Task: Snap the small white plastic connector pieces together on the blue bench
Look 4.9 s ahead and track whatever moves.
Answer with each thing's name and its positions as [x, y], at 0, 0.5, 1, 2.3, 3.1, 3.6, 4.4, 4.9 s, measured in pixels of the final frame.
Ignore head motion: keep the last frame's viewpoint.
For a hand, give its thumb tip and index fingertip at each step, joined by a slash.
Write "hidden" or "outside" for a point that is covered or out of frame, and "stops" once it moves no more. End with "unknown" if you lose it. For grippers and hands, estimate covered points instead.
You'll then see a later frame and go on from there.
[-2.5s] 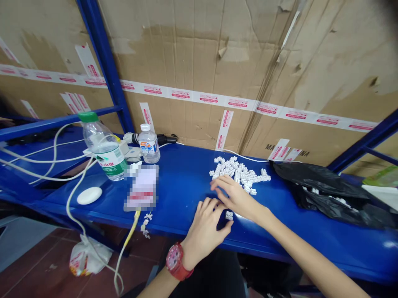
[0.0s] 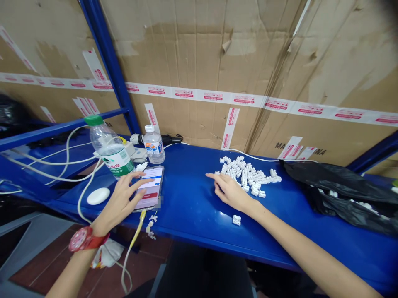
small white plastic connector: [236, 220] [236, 220] [236, 220] [238, 222] [236, 223] [231, 215] [235, 220] [264, 214]
left hand: [144, 188]/[152, 180] [147, 190]/[154, 180] [169, 247]/[180, 242] [234, 226]/[233, 223] [236, 226]/[241, 217] [232, 217]/[237, 208] [238, 223]/[240, 218] [268, 220]/[267, 217]
right hand: [216, 185]/[205, 176] [217, 185]/[207, 177] [220, 198]/[219, 191] [242, 221]/[240, 224] [239, 222]/[239, 227] [264, 213]/[264, 217] [274, 208]/[269, 203] [275, 174]/[272, 170]

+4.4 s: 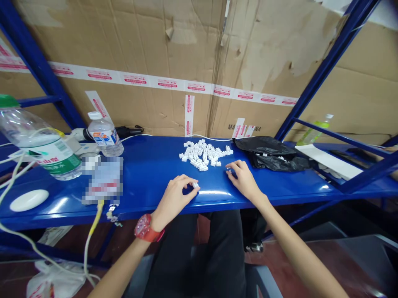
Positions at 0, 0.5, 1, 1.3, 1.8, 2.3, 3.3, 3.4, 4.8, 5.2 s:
small white plastic connector: [196, 185] [219, 176] hidden hidden hidden hidden hidden hidden hidden hidden
pile of white plastic connectors: [203, 154] [203, 154] [185, 154] [183, 152] [177, 141] stops
small white plastic connector: hidden hidden hidden hidden [189, 158] [196, 154] [209, 146] stops
left hand: [198, 186]/[200, 183] [222, 180]/[222, 178] [213, 179]/[208, 176] [204, 174]/[200, 172] [191, 167]/[193, 165] [213, 163]/[212, 160] [210, 153]/[209, 151] [212, 153]/[212, 150] [197, 158]/[195, 158] [194, 151]/[198, 145]
right hand: [227, 171]/[224, 169] [227, 148]/[226, 146] [188, 148]/[187, 143] [191, 139]/[193, 138] [207, 162]/[208, 156] [224, 152]/[224, 151] [214, 154]/[215, 154] [210, 151]/[210, 155] [219, 156]/[220, 158] [198, 150]/[198, 147]

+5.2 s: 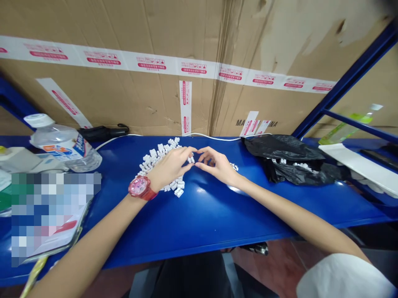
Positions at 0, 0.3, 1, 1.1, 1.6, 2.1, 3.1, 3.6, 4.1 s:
small white plastic connector: [191, 159] [199, 156] [203, 163] [208, 164] [203, 164] [203, 169] stops
small white plastic connector: hidden hidden hidden hidden hidden hidden [196, 159] [200, 159] [195, 150]
left hand: [191, 163]/[197, 154] [201, 160]/[201, 152] [202, 166]/[203, 163] [207, 167]/[207, 165] [203, 166]/[204, 162] [193, 164]/[193, 156] [194, 163]/[196, 161] [198, 162]/[201, 159] [196, 153]/[196, 148]
right hand: [197, 164]/[197, 157] [201, 157]/[203, 159] [220, 161]/[222, 160] [208, 163]/[211, 161] [235, 161]/[234, 162] [233, 160]/[234, 160] [214, 195]/[210, 198] unknown

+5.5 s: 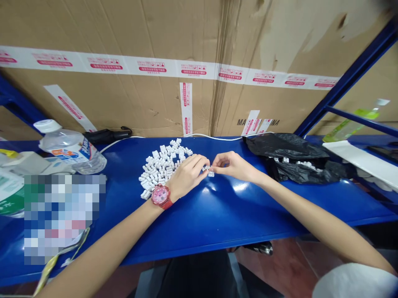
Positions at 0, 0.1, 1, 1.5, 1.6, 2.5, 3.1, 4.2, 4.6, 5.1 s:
small white plastic connector: hidden hidden [197, 156] [203, 163] [199, 162] [201, 170] hidden hidden hidden hidden
left hand: [207, 167]/[208, 167] [204, 165]/[204, 163] [198, 160]/[196, 157] [199, 165]/[199, 167] [197, 163]/[197, 164] [197, 161]/[193, 161] [195, 166]/[201, 158] [198, 161]/[196, 162] [203, 163]/[201, 165] [198, 167]/[193, 168]
right hand: [210, 169]/[214, 170] [220, 172]/[224, 173] [198, 157]/[198, 155] [203, 167]/[207, 167] [213, 169]/[218, 170] [226, 167]/[229, 166] [218, 159]/[219, 159] [226, 168]/[227, 163] [201, 162]/[207, 164] [210, 155]/[213, 155]

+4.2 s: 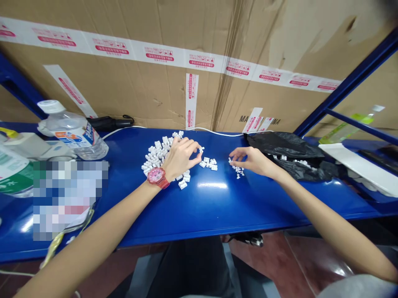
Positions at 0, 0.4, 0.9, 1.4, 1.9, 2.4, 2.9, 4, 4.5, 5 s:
left hand: [200, 152]/[199, 153] [206, 154]/[203, 156] [200, 159]/[195, 160] [193, 146]/[192, 138] [210, 159]/[208, 159] [212, 160]/[211, 161] [197, 155]/[195, 157] [214, 159]/[213, 158] [216, 164]/[217, 161] [194, 154]/[191, 154]
right hand: [227, 161]/[228, 157] [205, 153]/[209, 156] [212, 147]/[214, 148] [193, 142]/[192, 140] [218, 157]/[218, 154] [212, 158]/[213, 160] [214, 151]/[214, 150] [231, 167]/[233, 167] [217, 162]/[220, 166] [214, 151]/[214, 150]

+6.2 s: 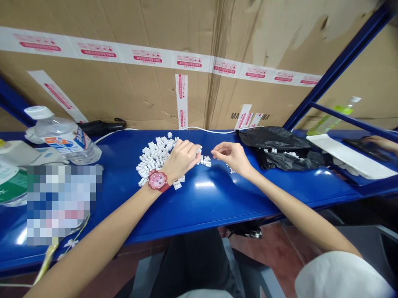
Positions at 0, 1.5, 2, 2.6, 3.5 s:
left hand: [199, 152]/[199, 150] [204, 155]/[194, 155] [184, 141]/[183, 129] [204, 153]/[202, 152] [206, 161]/[204, 160]
right hand: [212, 153]/[214, 155] [196, 141]/[196, 139] [178, 130]/[181, 133] [201, 148]/[204, 154] [226, 164]/[231, 166]

